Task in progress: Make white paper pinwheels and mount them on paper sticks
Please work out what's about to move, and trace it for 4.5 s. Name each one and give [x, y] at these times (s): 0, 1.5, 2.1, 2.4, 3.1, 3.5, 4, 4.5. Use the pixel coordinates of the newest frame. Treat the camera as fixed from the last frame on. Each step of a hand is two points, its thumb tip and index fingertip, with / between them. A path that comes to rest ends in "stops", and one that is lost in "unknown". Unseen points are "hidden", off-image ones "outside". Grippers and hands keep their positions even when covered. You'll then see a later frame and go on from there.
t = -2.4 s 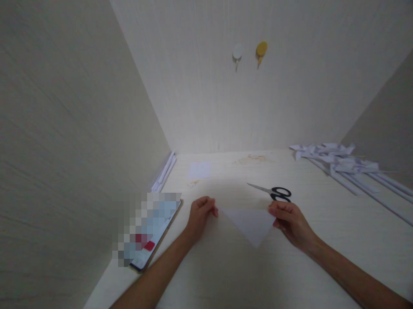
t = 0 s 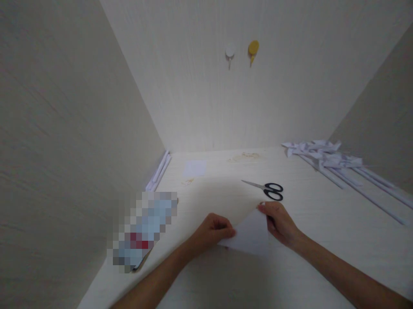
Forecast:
white square paper sheet: [250, 235] [239, 225] [243, 231] [243, 226] [235, 214] [234, 213] [231, 230] [237, 228]
left hand: [239, 233]/[230, 241] [232, 215]/[229, 226] [248, 231]/[243, 233] unknown
right hand: [257, 206]/[268, 220] [246, 219]/[249, 226] [239, 235]/[259, 234] [240, 233]/[253, 238] [251, 211]/[249, 202] [250, 226]/[236, 223] [246, 243]/[238, 244] [243, 222]/[244, 225]

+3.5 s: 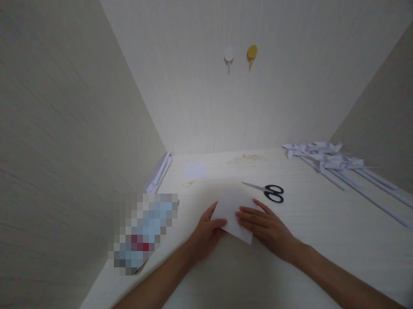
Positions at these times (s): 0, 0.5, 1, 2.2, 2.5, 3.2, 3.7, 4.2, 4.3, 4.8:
white square paper sheet: [234, 215] [231, 232] [237, 231] [241, 234] [241, 234] [237, 226] [240, 207] [242, 210] stops
left hand: [228, 222]/[228, 201] [232, 219]/[235, 221] [240, 224]/[246, 218] [240, 223]/[233, 237] [239, 223]/[232, 237] [232, 214]/[225, 228] [232, 199]/[233, 211] [234, 200]/[234, 214] stops
right hand: [250, 229]/[236, 225] [246, 245]/[238, 247] [243, 224]/[244, 227] [242, 223]/[248, 233] [242, 222]/[247, 232] [247, 217]/[251, 212] [245, 213]/[249, 220] [245, 213]/[250, 225] stops

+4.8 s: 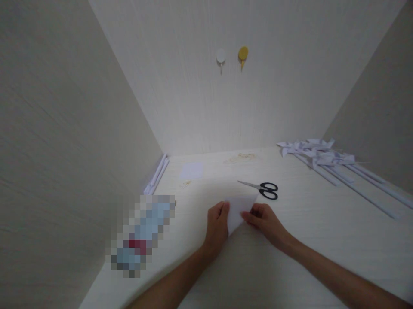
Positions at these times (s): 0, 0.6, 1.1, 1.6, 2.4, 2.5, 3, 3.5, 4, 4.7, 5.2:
white square paper sheet: [238, 209] [239, 206] [245, 199] [243, 202] [239, 203] [238, 203] [243, 206] [242, 204] [271, 185] [242, 211] [239, 210]
left hand: [230, 201]/[227, 215] [247, 219]/[240, 206] [243, 217]/[236, 204] [239, 210]/[235, 207] [245, 218]/[240, 225] [245, 216]/[241, 223] [249, 222]/[245, 227] [248, 220]/[245, 224] [243, 214]/[241, 221] [250, 227]/[246, 234] [247, 223]/[247, 229]
right hand: [240, 214]/[246, 221] [243, 212]/[248, 219] [250, 204]/[255, 212] [247, 207]/[252, 215] [270, 188]/[272, 196] [254, 201]/[258, 211] [256, 199]/[265, 213] [242, 211]/[254, 226] [267, 189]/[274, 210] [264, 193]/[271, 210] [242, 212]/[253, 229]

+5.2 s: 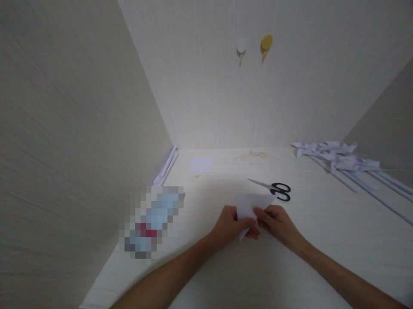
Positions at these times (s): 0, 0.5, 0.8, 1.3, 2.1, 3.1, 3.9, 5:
white square paper sheet: [249, 207] [275, 188] [252, 226] [246, 211] [251, 200] [247, 199] [228, 185] [223, 183]
black-handled scissors: [272, 187] [272, 187] [272, 187] [272, 187] [272, 187] [272, 187] [276, 185] [255, 218]
left hand: [258, 221]/[257, 227] [247, 206]/[248, 215] [243, 204]/[242, 213] [238, 199]/[237, 206] [242, 202]/[241, 209] [245, 202]/[244, 204] [230, 192]/[230, 195] [227, 190]/[228, 191]
right hand: [253, 209]/[263, 227] [276, 194]/[277, 208] [252, 221]/[260, 233] [253, 213]/[257, 217] [257, 204]/[260, 203] [254, 207]/[253, 206] [278, 191]/[278, 194] [253, 228]/[271, 229]

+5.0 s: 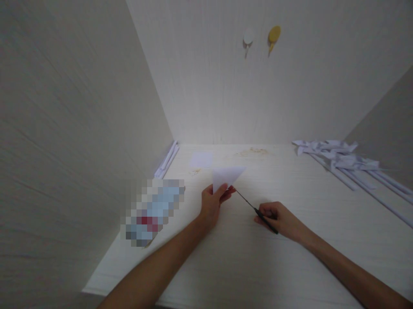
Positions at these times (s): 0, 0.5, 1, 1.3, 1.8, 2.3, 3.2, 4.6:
white square paper sheet: [224, 177] [225, 177] [225, 177] [225, 177] [219, 175] [227, 180] [253, 202] [252, 212]
black-handled scissors: [256, 210] [256, 211] [255, 211] [256, 211] [268, 190] [279, 185] stops
left hand: [228, 184]/[228, 185] [228, 184]/[229, 186] [228, 185]/[229, 186] [228, 185]/[229, 186] [222, 182]/[223, 182] [226, 183]/[231, 186] [252, 212]/[255, 197] [169, 182]/[171, 175]
right hand: [252, 220]/[269, 222] [252, 221]/[268, 223] [251, 221]/[268, 224] [252, 221]/[269, 224] [270, 199]/[275, 201] [287, 189]/[284, 191] [262, 197]/[259, 197] [257, 199]/[254, 199]

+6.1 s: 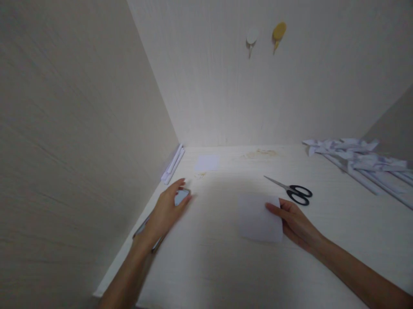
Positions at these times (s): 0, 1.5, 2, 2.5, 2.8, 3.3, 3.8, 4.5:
white square paper sheet: [260, 218] [261, 211] [255, 204] [255, 193] [255, 190] [252, 190] [240, 166] [257, 186]
black-handled scissors: [290, 190] [290, 190] [290, 190] [290, 190] [290, 190] [290, 188] [297, 180] [290, 191]
left hand: [193, 196]/[186, 180] [260, 211]/[258, 209] [254, 203]/[252, 201] [247, 196]/[249, 194] [248, 194]/[248, 196] [244, 193]/[243, 192] [236, 176]/[232, 174] [259, 197]/[258, 195]
right hand: [266, 204]/[264, 205] [270, 201]/[264, 199] [278, 194]/[272, 190] [269, 205]/[273, 198] [270, 202]/[277, 204] [292, 192]/[295, 192] [296, 186]/[295, 191] [272, 198]/[276, 205]

